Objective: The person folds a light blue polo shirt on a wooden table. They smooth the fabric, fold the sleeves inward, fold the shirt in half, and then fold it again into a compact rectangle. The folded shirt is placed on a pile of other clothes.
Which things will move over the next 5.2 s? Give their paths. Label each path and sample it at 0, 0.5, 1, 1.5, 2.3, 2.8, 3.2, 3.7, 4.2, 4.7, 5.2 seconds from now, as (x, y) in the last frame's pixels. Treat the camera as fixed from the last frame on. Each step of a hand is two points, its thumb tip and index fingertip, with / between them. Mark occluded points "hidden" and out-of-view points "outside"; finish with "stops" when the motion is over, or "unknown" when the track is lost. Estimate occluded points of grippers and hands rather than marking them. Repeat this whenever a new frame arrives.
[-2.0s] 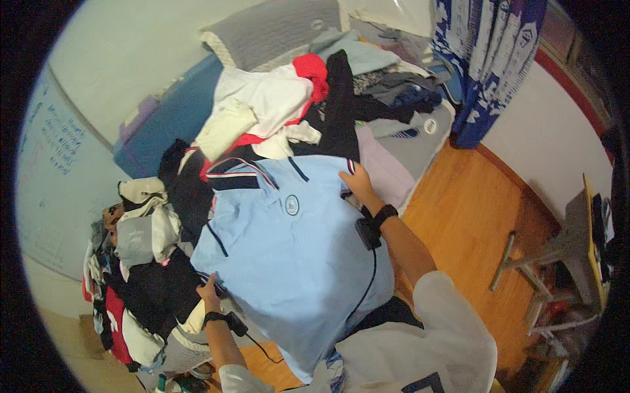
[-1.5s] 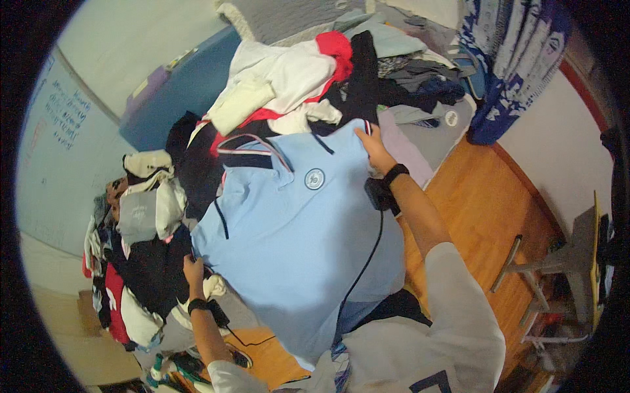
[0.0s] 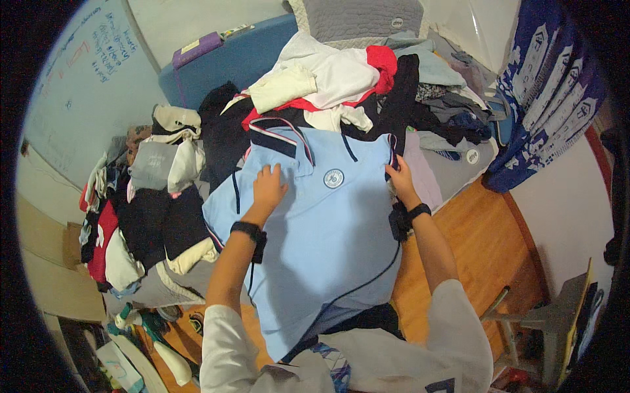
light blue polo shirt: (310, 234) (308, 229) (314, 224) (308, 222) (318, 230) (315, 221) (313, 221) (312, 223) (308, 223) (299, 237) (295, 234)
left hand: (284, 189)/(279, 165) (265, 156)/(266, 150) (358, 209)/(350, 182) (367, 203)/(363, 181) (353, 194)/(354, 187) (381, 211)/(379, 185) (376, 189)/(372, 181) (337, 169)/(326, 157) (277, 187)/(265, 179) (216, 216)/(205, 215) (209, 218)/(196, 208)
right hand: (385, 166)/(386, 157) (390, 177)/(386, 174) (385, 169)/(388, 165) (386, 177)/(388, 168) (385, 171)/(386, 168) (405, 169)/(403, 164) (375, 179)/(382, 166) (342, 196)/(339, 185) (337, 186)/(334, 169) stops

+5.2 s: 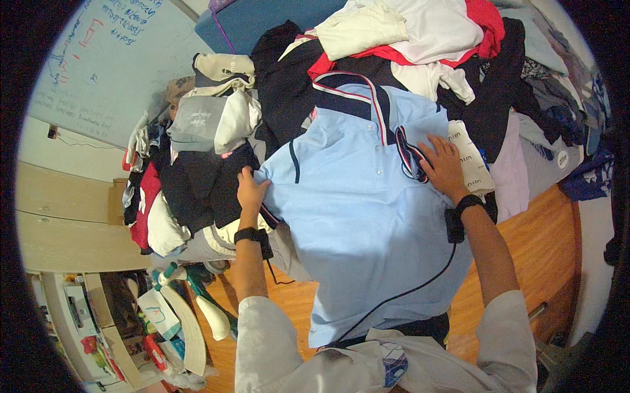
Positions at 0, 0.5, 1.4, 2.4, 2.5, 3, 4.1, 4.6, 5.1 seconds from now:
light blue polo shirt: (366, 214) (367, 212) (367, 210) (370, 217) (377, 218) (381, 217) (384, 225) (372, 213) (378, 219)
left hand: (265, 182)/(250, 170) (245, 155)/(237, 148) (281, 189)/(253, 166) (289, 189)/(278, 177) (349, 204)/(335, 172) (325, 167)/(316, 151) (365, 269)/(341, 244) (368, 261)/(349, 244) (362, 261)/(345, 247)
right hand: (423, 162)/(422, 144) (423, 163)/(422, 145) (425, 160)/(423, 144) (425, 160)/(423, 143) (425, 161)/(423, 144) (424, 160)/(423, 144) (430, 171)/(438, 162) (356, 92)/(358, 68) (379, 154)/(380, 149)

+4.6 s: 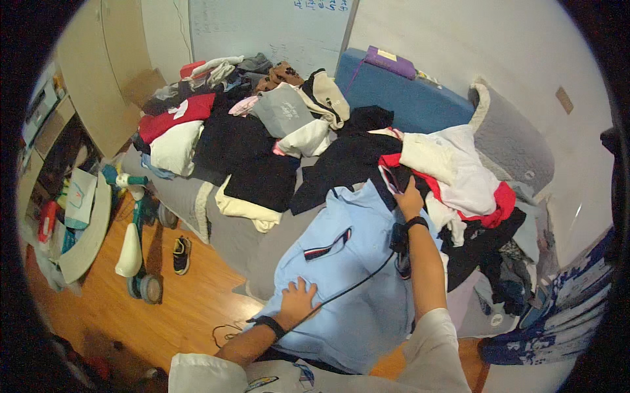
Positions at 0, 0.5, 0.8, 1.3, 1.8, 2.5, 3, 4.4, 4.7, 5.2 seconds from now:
light blue polo shirt: (349, 275) (351, 282) (352, 280) (351, 282) (350, 280) (342, 296) (347, 307) (341, 307) (343, 309) (349, 317)
left hand: (320, 307)/(314, 286) (316, 305)/(310, 286) (314, 305)/(308, 287) (312, 305)/(307, 286) (314, 301)/(308, 283) (258, 303)/(255, 296) (239, 323)/(240, 312) (240, 313)/(243, 307) (238, 316)/(237, 311) (239, 327)/(241, 307)
right hand: (396, 192)/(410, 179) (381, 240)/(384, 238) (368, 216)/(375, 195) (376, 234)/(394, 217) (395, 252)/(414, 242) (367, 371)/(367, 366) (393, 363)/(392, 356) (377, 377)/(374, 371) (377, 376)/(382, 373) (388, 380)/(392, 369)

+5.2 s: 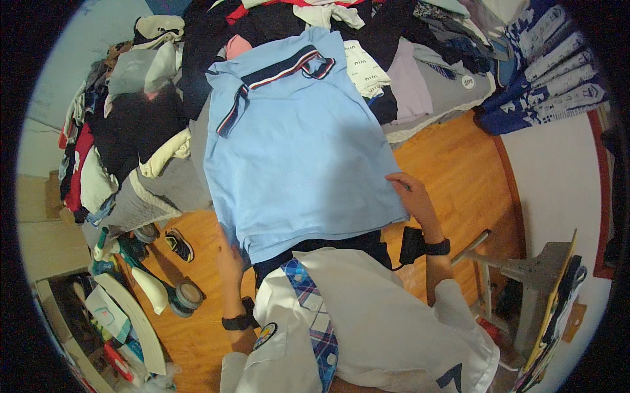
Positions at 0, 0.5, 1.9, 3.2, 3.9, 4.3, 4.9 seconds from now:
light blue polo shirt: (300, 152) (286, 142) (283, 90) (280, 88) (279, 90) stops
left hand: (234, 245)/(221, 227) (225, 227)/(227, 211) (223, 83)/(216, 86) (230, 158)/(234, 128) (231, 159)/(234, 129) (265, 182)/(250, 163) (260, 172)/(254, 160)
right hand: (395, 187)/(389, 173) (384, 169)/(370, 145) (334, 36)/(332, 24) (339, 122)/(330, 92) (336, 126)/(332, 90) (262, 131)/(257, 109) (343, 87)/(359, 77)

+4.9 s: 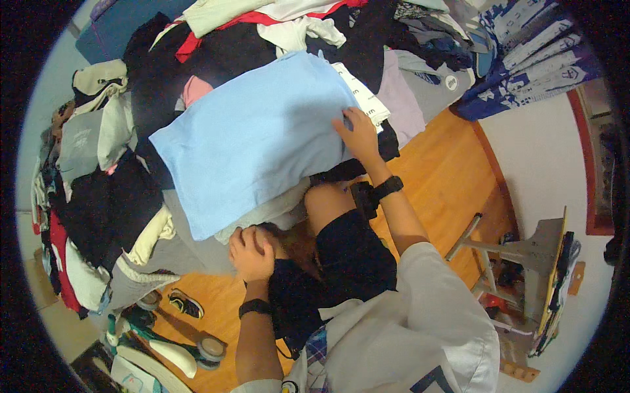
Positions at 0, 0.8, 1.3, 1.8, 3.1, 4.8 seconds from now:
light blue polo shirt: (256, 140) (261, 143) (260, 140) (259, 141) (242, 142) (255, 138)
right hand: (334, 124)/(348, 107) (347, 107)/(350, 108) (342, 109)/(347, 111) (340, 105)/(346, 101) (218, 189)/(204, 167) (540, 327)/(577, 303)

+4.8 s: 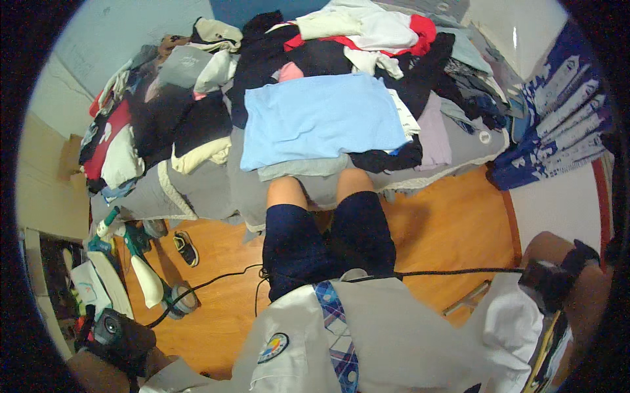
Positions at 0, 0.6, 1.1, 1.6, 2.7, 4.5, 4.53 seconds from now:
right hand: (526, 236)/(549, 177) (495, 180)/(506, 137) (497, 198)/(511, 157) (546, 199)/(560, 150) (365, 163)/(363, 138) (335, 152)/(329, 134) (341, 149)/(336, 132)

